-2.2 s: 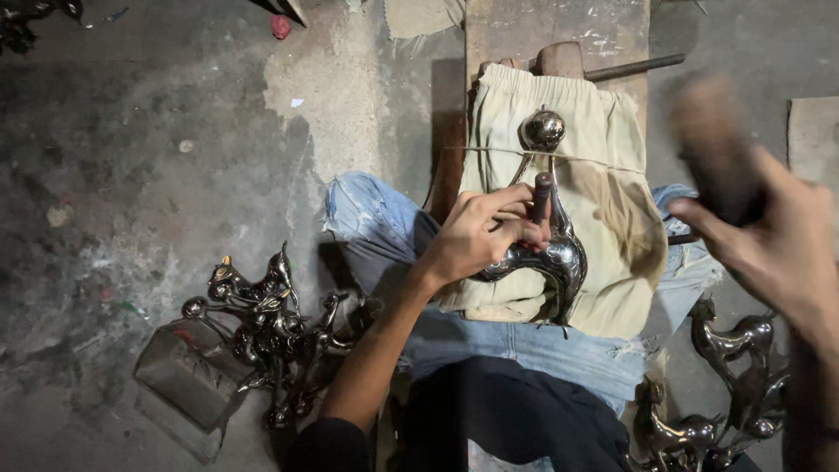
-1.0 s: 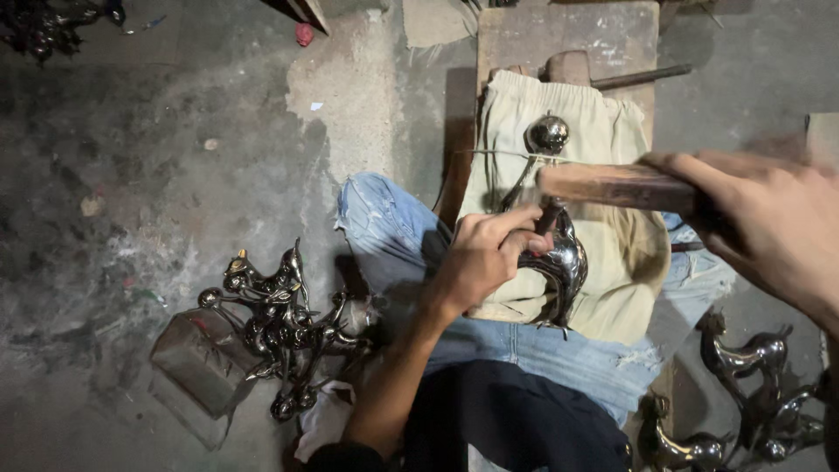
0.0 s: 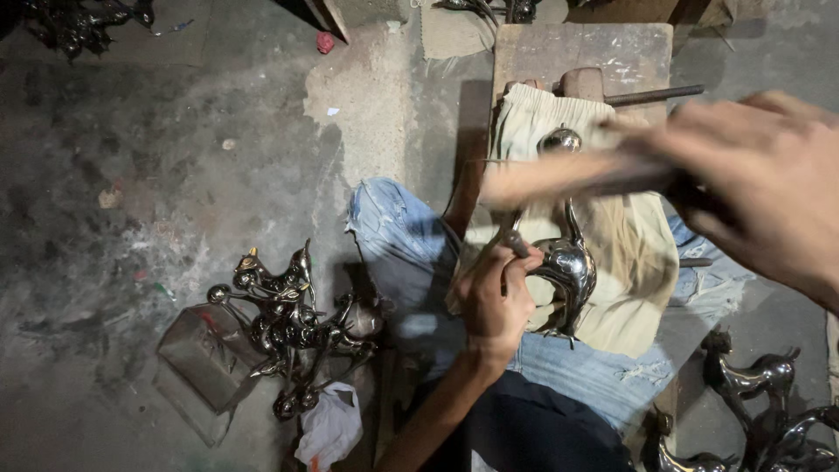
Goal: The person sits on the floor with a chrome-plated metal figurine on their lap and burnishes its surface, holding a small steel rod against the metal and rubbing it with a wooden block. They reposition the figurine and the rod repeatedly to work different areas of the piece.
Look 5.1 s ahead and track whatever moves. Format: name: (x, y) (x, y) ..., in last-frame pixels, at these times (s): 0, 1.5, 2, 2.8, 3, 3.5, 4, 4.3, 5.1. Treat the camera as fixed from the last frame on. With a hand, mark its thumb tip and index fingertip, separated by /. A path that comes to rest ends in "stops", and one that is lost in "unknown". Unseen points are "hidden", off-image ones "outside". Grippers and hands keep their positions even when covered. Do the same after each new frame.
small steel rod punch: (519, 246) (523, 219) (526, 224) (532, 225) (537, 233) (564, 256) (580, 290) (574, 293) (523, 340)
long wooden block: (590, 176) (591, 154) (582, 172) (631, 155) (646, 117) (672, 218) (720, 302) (641, 318) (722, 280)
left hand: (523, 247)/(528, 247) (537, 237)/(533, 234) (532, 237)/(534, 242) (533, 242)/(536, 242) (539, 245)/(543, 241) (541, 257)/(556, 245) (556, 274)/(581, 268) (537, 277)/(581, 273) (546, 329)/(535, 329)
right hand: (679, 198)/(618, 132) (687, 191)/(639, 133) (681, 177)/(637, 141) (686, 198)/(649, 143) (686, 190)/(699, 94) (745, 260)/(720, 182) (691, 279)/(708, 279) (654, 312)/(678, 275) (666, 297)/(690, 297)

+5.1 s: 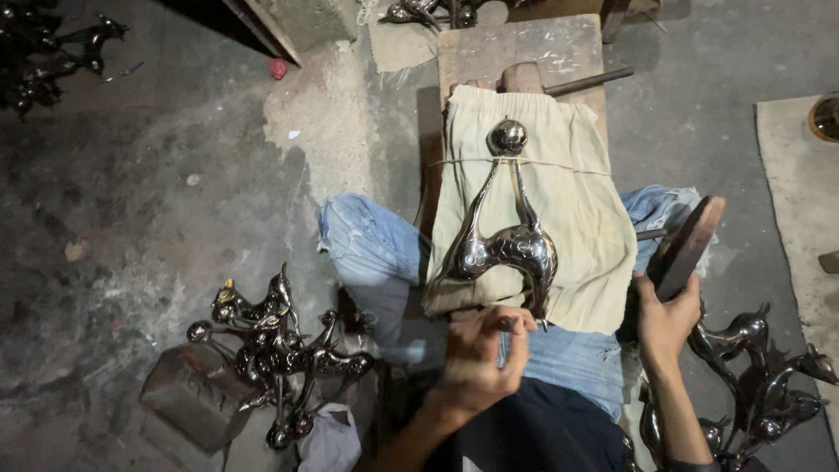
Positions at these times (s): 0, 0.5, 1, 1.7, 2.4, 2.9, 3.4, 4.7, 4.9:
chrome deer figurine on a ball: (514, 245) (513, 240) (488, 250) (487, 235) (509, 236) (527, 229) (528, 235) stops
small steel rod punch: (505, 333) (540, 301) (430, 285) (419, 290) (447, 292) (460, 283) (422, 250) (483, 234) (479, 236)
long wooden block: (688, 249) (687, 247) (694, 254) (647, 252) (620, 342) stops
dark metal divider compass: hidden hidden hidden hidden hidden hidden (694, 323) (583, 257) (569, 248)
left hand: (526, 320)/(514, 321) (566, 330)/(532, 284) (497, 310)/(473, 297) (430, 279)/(448, 274) (463, 298)/(475, 294) (491, 291)/(488, 286) (461, 258)/(457, 250) (534, 266)/(489, 218) (536, 260)/(489, 233)
right hand: (642, 273)/(664, 270) (642, 264)/(665, 263) (646, 263)/(669, 254) (628, 276)/(668, 244) (668, 327)/(679, 305) (614, 329)/(627, 312) (698, 325)/(709, 320) (579, 273)/(567, 245) (559, 266)/(560, 244)

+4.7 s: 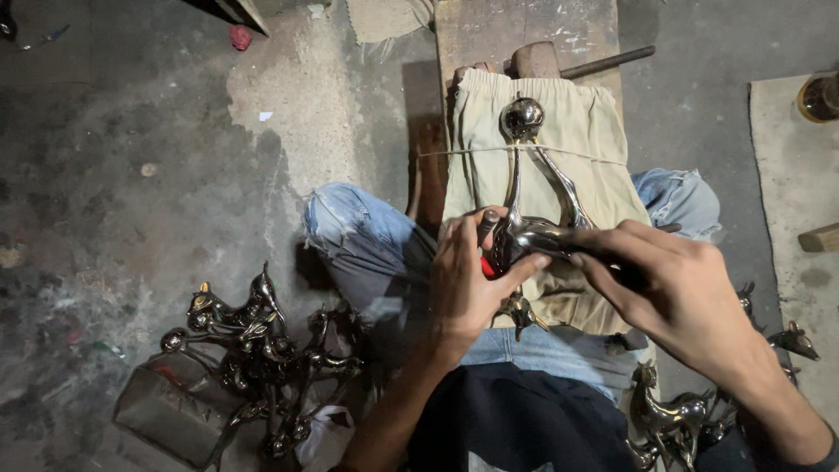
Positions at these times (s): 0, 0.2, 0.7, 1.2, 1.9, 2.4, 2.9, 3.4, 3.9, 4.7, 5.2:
small steel rod punch: (486, 228) (481, 230) (486, 229) (488, 228) (485, 231) (483, 223) (438, 224) (421, 229) (433, 225) (463, 231) (456, 250)
dark metal divider compass: (596, 254) (585, 247) (575, 245) (552, 237) (530, 219) (552, 205) (539, 199) hidden hidden hidden (572, 254)
left hand: (540, 260)/(492, 211) (541, 254)/(491, 226) (544, 251)/(499, 221) (546, 249)/(499, 216) (545, 252)/(507, 223) (547, 245)/(507, 210) (477, 228)/(471, 216) (463, 232)/(455, 217) (469, 229)/(471, 223) (479, 243)/(494, 212) (476, 258)/(467, 270)
right hand: (593, 272)/(580, 242) (574, 267)/(574, 242) (588, 287)/(569, 231) (572, 219)/(585, 235) (528, 204)/(540, 190) (573, 229)/(564, 188) (539, 234)/(552, 184) (492, 219)/(494, 205) (529, 294)/(528, 273) (558, 291)/(541, 240) (592, 257)/(591, 251)

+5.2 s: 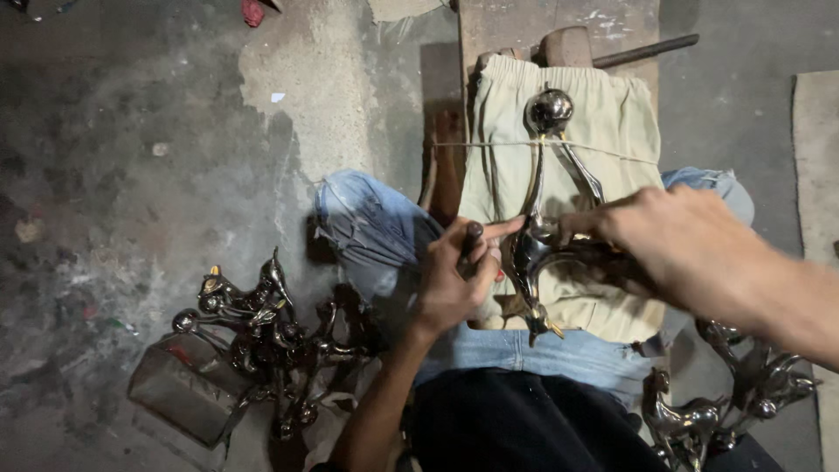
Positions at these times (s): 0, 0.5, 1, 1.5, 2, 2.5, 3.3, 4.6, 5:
small steel rod punch: (469, 244) (465, 244) (468, 238) (463, 210) (495, 218) (495, 221) (494, 219) (471, 195) (438, 201)
dark metal divider compass: (590, 253) (564, 229) (597, 231) (645, 268) (608, 264) (603, 266) (598, 261) (554, 222) (674, 173)
left hand: (489, 253)/(479, 265) (500, 251)/(514, 231) (502, 245)/(495, 250) (502, 216)/(497, 211) (562, 255)/(518, 193) (559, 257)/(520, 196) (559, 259)/(520, 201) (527, 227)/(515, 189) (490, 221)/(483, 186)
right hand: (611, 258)/(610, 251) (581, 217)/(567, 202) (630, 214)/(601, 207) (625, 283)/(639, 239) (590, 279)/(589, 241) (580, 279)/(575, 234) (584, 279)/(582, 241) (567, 219)/(595, 224) (663, 207)/(678, 147)

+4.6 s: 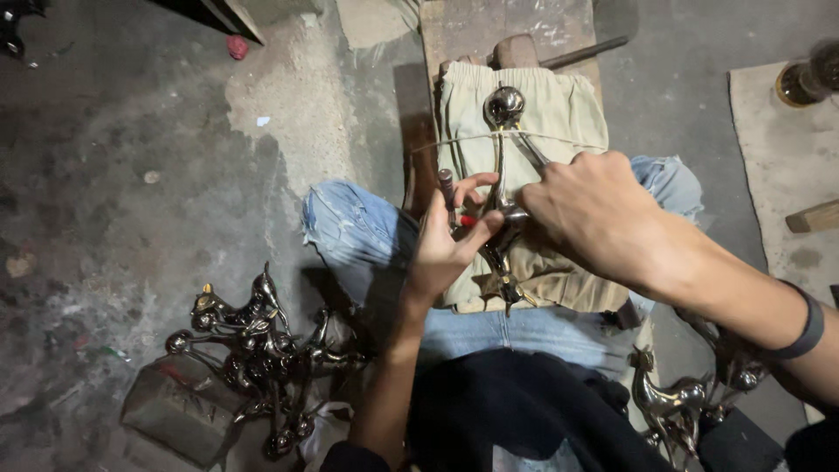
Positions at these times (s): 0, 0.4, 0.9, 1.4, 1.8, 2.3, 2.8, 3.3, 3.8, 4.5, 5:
chrome deer figurine on a ball: (519, 220) (526, 223) (539, 225) (540, 228) (541, 231) (542, 225) (541, 226) (543, 225) (543, 225) (530, 222) (530, 222)
small steel rod punch: (448, 194) (418, 202) (569, 200) (569, 207) (519, 184) (563, 198) (555, 184) (549, 188) (551, 184) (466, 178) (460, 169)
dark metal divider compass: (527, 214) (626, 156) (637, 238) (615, 241) (604, 230) (599, 217) (602, 218) (593, 224) (590, 231) (600, 213) (606, 200)
left hand: (502, 219)/(488, 185) (467, 216)/(458, 185) (586, 265)/(584, 174) (578, 246)/(581, 169) (561, 212)/(557, 154) (591, 256)/(568, 154) (579, 234)/(567, 149) (591, 250)/(565, 148) (586, 243)/(561, 147) (524, 214)/(520, 166) (509, 186)/(481, 171)
right hand: (539, 210)/(564, 212) (620, 187)/(626, 133) (637, 261)/(631, 219) (634, 266)/(614, 221) (628, 229)/(635, 222) (615, 229)/(631, 206) (626, 219)/(627, 204) (604, 220)/(615, 209) (624, 226)/(629, 225) (579, 204)/(599, 199) (618, 223)/(605, 196)

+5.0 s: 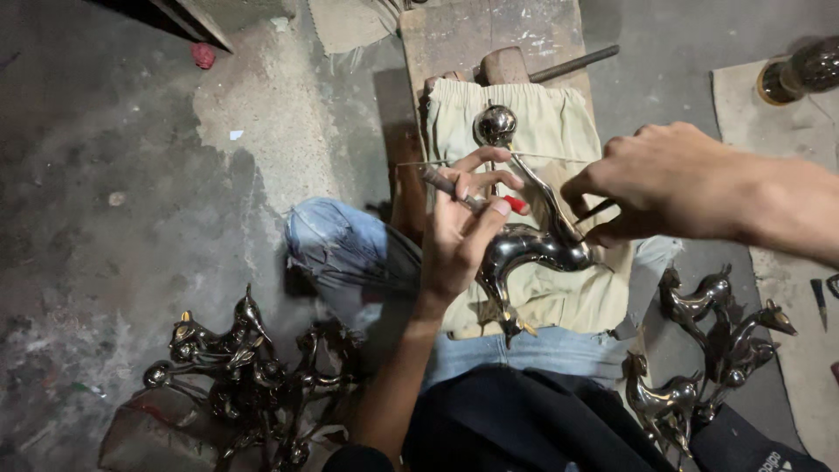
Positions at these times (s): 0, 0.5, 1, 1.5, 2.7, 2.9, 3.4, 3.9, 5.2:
small steel rod punch: (450, 187) (450, 164) (455, 155) (459, 144) (440, 170) (438, 173) (427, 188) (515, 229) (552, 229)
dark metal divider compass: (598, 210) hidden hidden hidden (599, 252) (609, 252) (633, 218) (635, 273) (623, 278)
left hand: (501, 204)/(471, 189) (509, 189)/(479, 142) (518, 189)/(486, 137) (514, 185)/(486, 129) (498, 203)/(473, 147) (497, 206)/(470, 157) (496, 220)/(457, 172) (580, 286)/(534, 226) (582, 275)/(543, 215)
right hand: (610, 233)/(596, 205) (556, 211)/(566, 205) (546, 291)/(543, 270) (588, 309)/(555, 265) (624, 245)/(648, 255) (632, 239)/(644, 245) (627, 248)/(633, 198) (633, 297)/(621, 251) (622, 300)/(609, 261)

